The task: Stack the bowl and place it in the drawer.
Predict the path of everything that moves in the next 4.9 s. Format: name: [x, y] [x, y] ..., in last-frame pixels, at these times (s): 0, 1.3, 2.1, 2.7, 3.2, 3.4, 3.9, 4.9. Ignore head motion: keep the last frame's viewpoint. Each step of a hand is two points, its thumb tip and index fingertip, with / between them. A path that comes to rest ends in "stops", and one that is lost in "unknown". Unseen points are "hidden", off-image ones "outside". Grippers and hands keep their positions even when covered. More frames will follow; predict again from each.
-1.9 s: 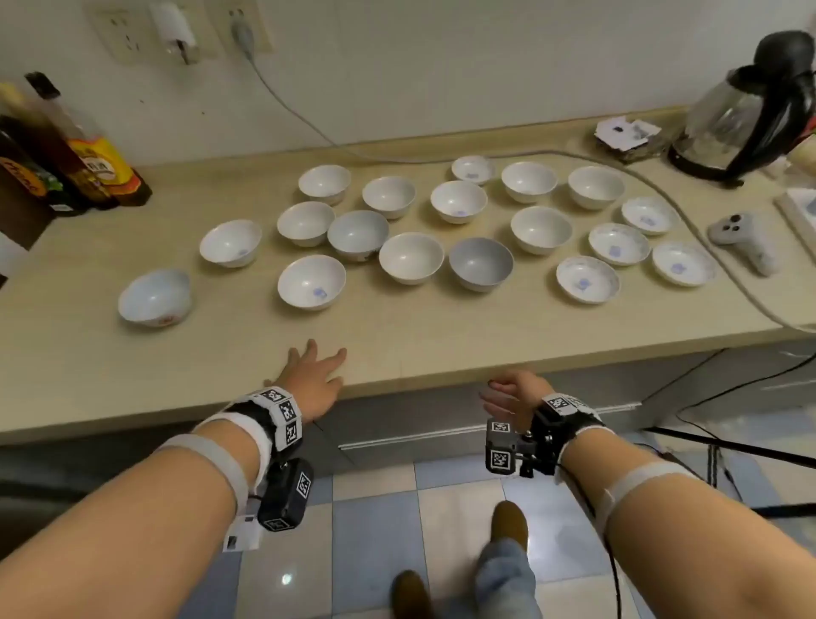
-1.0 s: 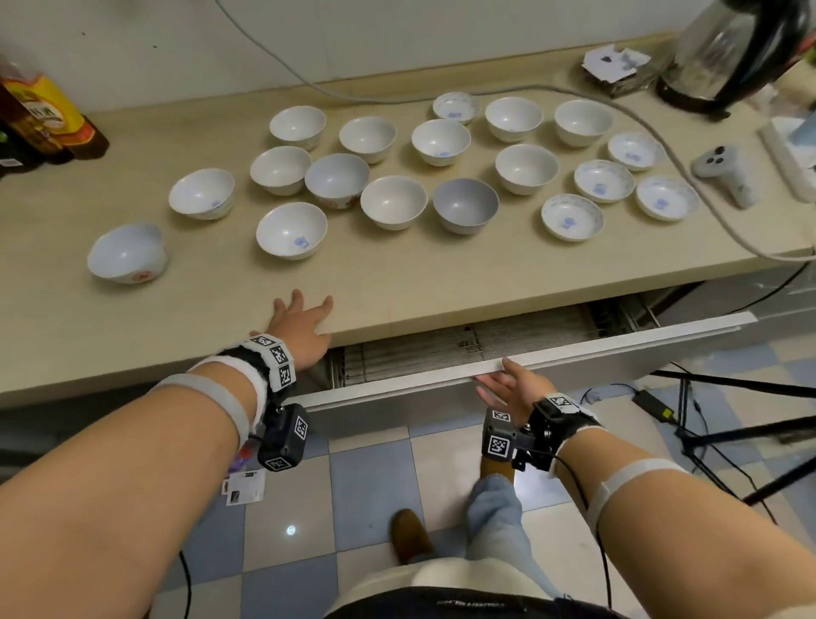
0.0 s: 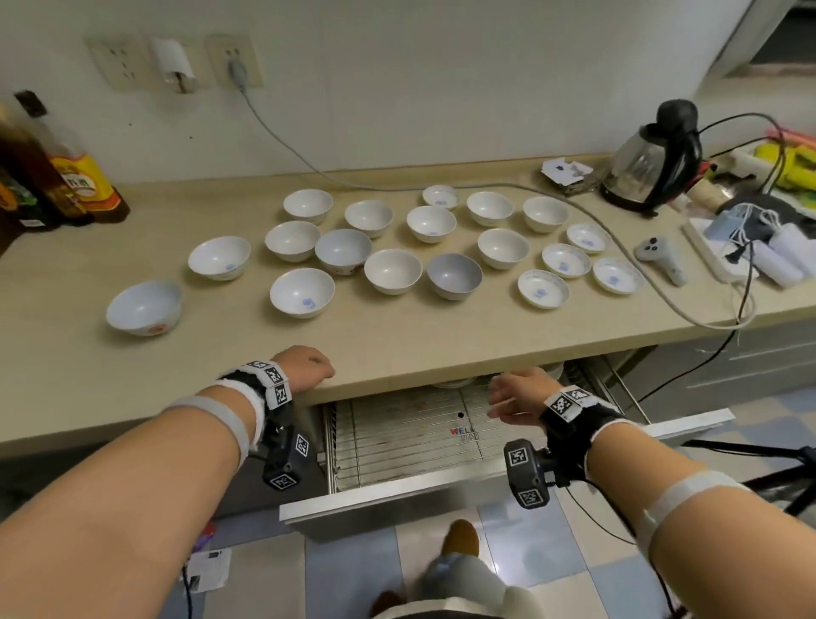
white-fronted drawer with wire rack: [478, 444] [478, 444] [478, 444] [478, 444] [478, 444] [478, 444] [478, 444] [480, 423]
grey bowl: [454, 276] [409, 240] [392, 257] [409, 227] [359, 259] [361, 262] [361, 262] [371, 271]
white bowl with blue mark: [302, 292] [342, 225] [342, 249] [344, 256] [367, 296] [367, 295] stops
pale blue bowl: [343, 250] [343, 250] [343, 250] [342, 268] [362, 290] [360, 289] [365, 291] [382, 295]
cream white bowl: [393, 271] [393, 271] [393, 271] [400, 247] [358, 280] [359, 284] [363, 283] [379, 285]
left hand: [332, 372]/[328, 366] [321, 237]/[317, 227] [331, 260]/[313, 250] [328, 263]/[323, 249] [335, 273]/[342, 269] [333, 257]/[339, 268] [340, 270]/[337, 278] [388, 436]/[389, 452]
right hand: [497, 383]/[491, 392] [436, 250]/[433, 244] [419, 267]/[420, 259] [430, 242]/[428, 242] [386, 260]/[384, 264] [384, 261]/[386, 267] [379, 262]/[392, 265] [395, 286]/[389, 281]

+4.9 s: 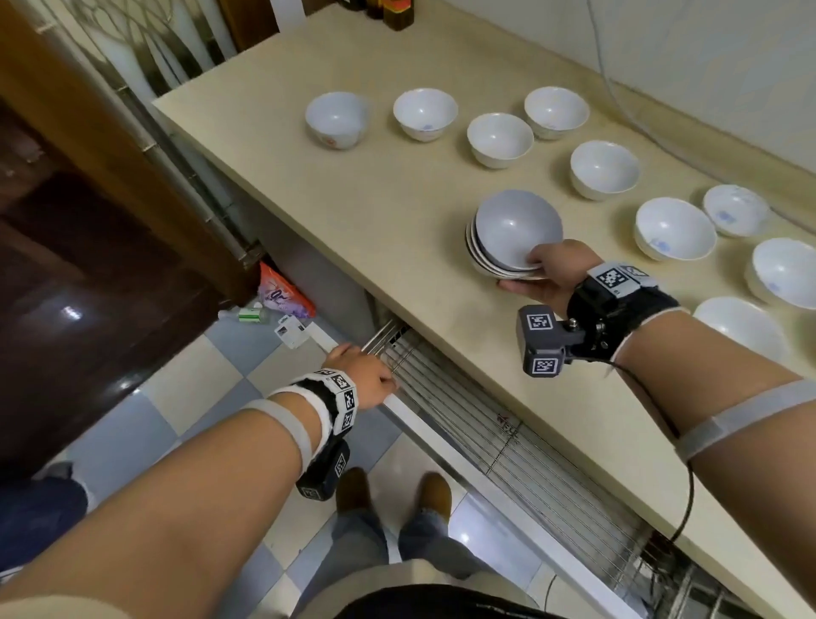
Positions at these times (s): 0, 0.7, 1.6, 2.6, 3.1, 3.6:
white-fronted drawer with wire rack: [504, 459] [471, 488] [451, 476] [459, 452] stops
grey bowl: [518, 228] [383, 332] [390, 387] [382, 380] stops
white bowl with blue mark: [502, 255] [370, 359] hidden hidden hidden hidden
pale blue bowl: [497, 262] [368, 366] hidden hidden hidden hidden
cream white bowl: [507, 249] [374, 353] hidden hidden hidden hidden
left hand: [396, 382]/[390, 393] [329, 376]/[267, 335] [320, 392]/[314, 394] [287, 342]/[278, 350] [294, 174]/[301, 180] [319, 115]/[322, 115]
right hand: [527, 264]/[530, 254] [402, 356]/[393, 329] [402, 404]/[408, 384] [367, 356]/[363, 353] [394, 242]/[392, 246] [458, 152]/[458, 166]

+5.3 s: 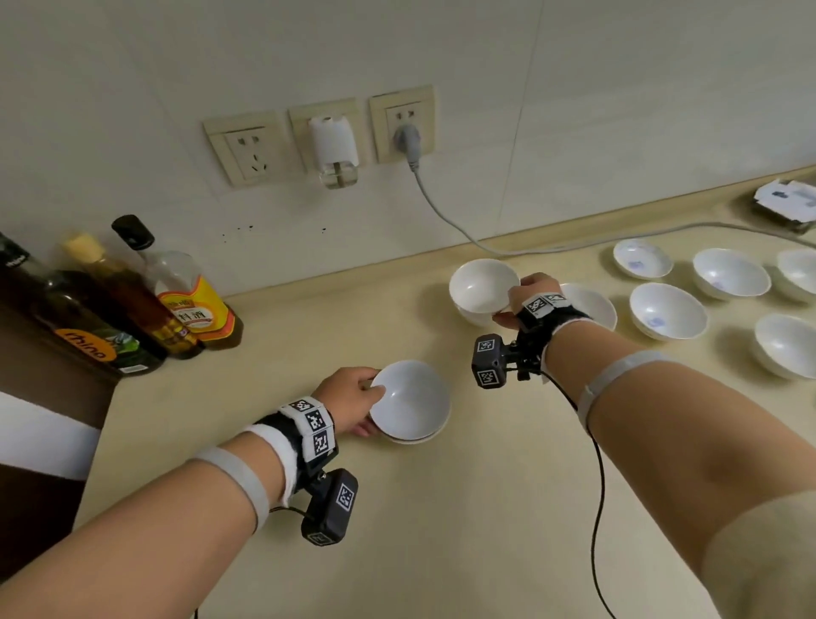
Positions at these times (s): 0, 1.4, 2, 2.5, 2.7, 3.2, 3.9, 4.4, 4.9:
white-fronted drawer with wire rack: [705, 615] [705, 615] [705, 615] [705, 615] [705, 615] [705, 615] [723, 565] [694, 600] outside
pale blue bowl with red flower: [409, 400] [412, 416] [411, 433] [434, 462] [501, 511] outside hidden hidden hidden
white bowl with blue mark: [412, 440] [410, 436] [408, 446] [428, 483] [499, 540] outside hidden hidden hidden
plain white bowl: [483, 287] [407, 362] [416, 390] [436, 412] [499, 449] [695, 577] outside [702, 617] outside
white bowl with blue mark: [479, 318] [406, 401] [412, 428] [432, 458] [499, 509] outside hidden hidden hidden
left hand: [382, 388]/[390, 379] [361, 349]/[382, 382] [392, 406]/[391, 382] [402, 442]/[413, 410] [464, 484]/[472, 441] outside/[693, 618] outside outside outside
right hand: [500, 308]/[519, 292] [440, 360]/[424, 340] [453, 395]/[440, 371] [455, 432]/[466, 420] [528, 479]/[529, 450] outside/[717, 596] outside outside/[722, 600] outside/[686, 613]

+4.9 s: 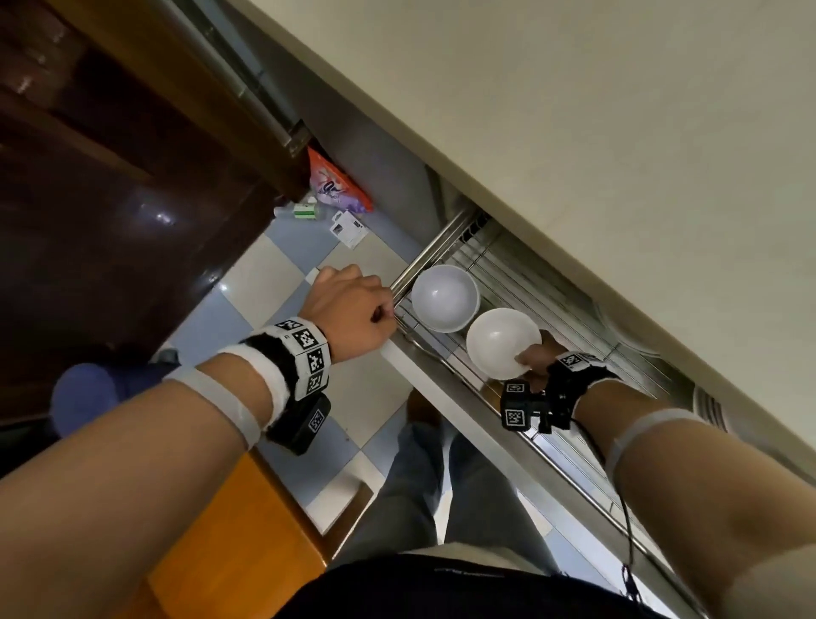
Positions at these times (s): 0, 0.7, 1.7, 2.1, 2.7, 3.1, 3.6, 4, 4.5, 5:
white-fronted drawer with wire rack: [523, 383] [563, 388] stops
left hand: [393, 316]/[388, 321] [394, 312]/[389, 321] [787, 329]/[772, 343] outside outside outside outside outside outside outside
right hand: [526, 361]/[529, 338] [517, 359]/[521, 345] outside outside outside outside outside outside outside outside

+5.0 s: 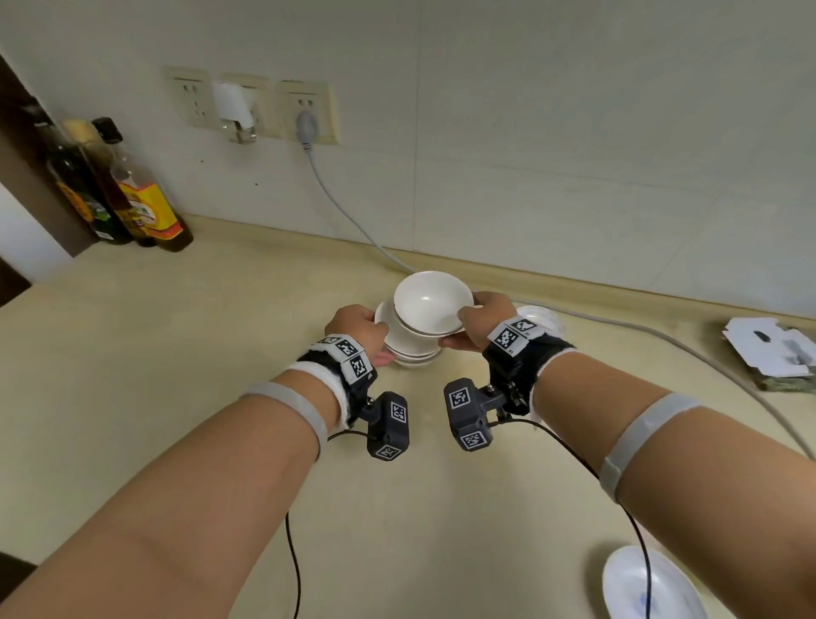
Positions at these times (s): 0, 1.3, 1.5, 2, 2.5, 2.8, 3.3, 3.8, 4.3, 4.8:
plain white bowl: [413, 361] [414, 369] [409, 391] [374, 589] outside outside hidden hidden hidden hidden
white bowl with blue mark: [411, 355] [414, 364] [408, 387] [378, 604] outside outside hidden hidden hidden hidden
white bowl with blue mark: [427, 331] [414, 355] [409, 376] [381, 555] outside outside hidden hidden hidden hidden
plain white bowl: [432, 303] [416, 324] [408, 342] [378, 500] outside outside outside outside outside outside
plain white bowl: [402, 336] [415, 360] [409, 382] [379, 570] outside outside hidden hidden hidden hidden
left hand: [384, 332]/[389, 323] [395, 341]/[394, 323] [383, 364]/[381, 337] [339, 547]/[338, 499] outside outside outside outside outside outside
right hand: [460, 321]/[461, 300] [429, 336]/[435, 333] [425, 349]/[432, 345] [415, 567]/[384, 504] outside outside outside outside outside outside

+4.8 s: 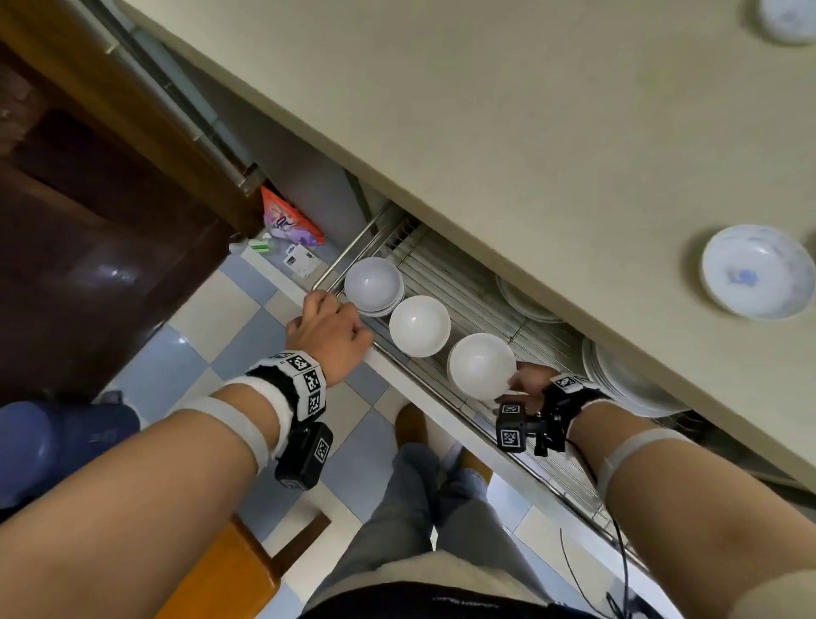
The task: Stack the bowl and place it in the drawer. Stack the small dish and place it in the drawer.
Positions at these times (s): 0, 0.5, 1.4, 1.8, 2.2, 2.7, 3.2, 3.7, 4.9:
small blue-patterned dish: [757, 272] [757, 272] [752, 272] outside outside [795, 7] outside outside [671, 297]
small blue-patterned dish: [788, 18] [788, 18] [788, 18] [788, 18] [780, 25] [770, 34] outside hidden hidden
left hand: [361, 332]/[358, 335] [410, 329]/[399, 341] [717, 263]/[721, 249] [786, 106]/[797, 97] outside outside outside outside [586, 259]/[588, 261]
right hand: [508, 383]/[504, 372] [549, 382]/[531, 365] outside outside outside outside outside outside [743, 342]/[704, 305]

